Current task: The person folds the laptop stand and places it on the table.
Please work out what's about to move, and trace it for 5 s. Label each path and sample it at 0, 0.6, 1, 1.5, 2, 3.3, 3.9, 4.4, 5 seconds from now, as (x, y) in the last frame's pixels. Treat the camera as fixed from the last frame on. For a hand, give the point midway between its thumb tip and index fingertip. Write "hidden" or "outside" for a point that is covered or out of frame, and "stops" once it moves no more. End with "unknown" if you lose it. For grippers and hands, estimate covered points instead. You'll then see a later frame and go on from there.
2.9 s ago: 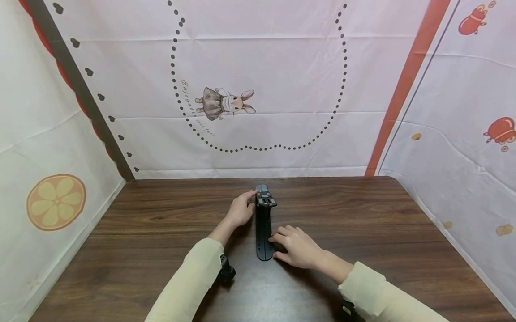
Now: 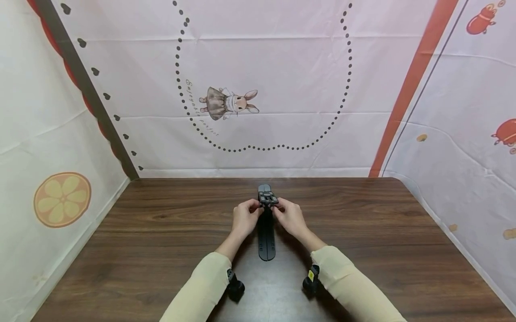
left hand: (259, 207) (259, 206) (259, 204) (259, 201) (258, 200) (256, 196) (256, 201) (257, 205) (256, 210)
right hand: (269, 207) (268, 205) (269, 205) (269, 202) (271, 200) (271, 197) (269, 202) (269, 206) (268, 210)

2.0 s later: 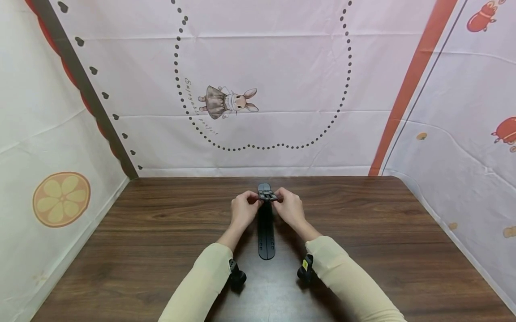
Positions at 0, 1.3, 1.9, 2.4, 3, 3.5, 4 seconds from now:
left hand: (258, 199) (255, 195) (256, 200) (256, 204) (256, 209) (256, 211) (256, 214)
right hand: (271, 199) (271, 196) (268, 201) (269, 205) (268, 210) (268, 212) (268, 215)

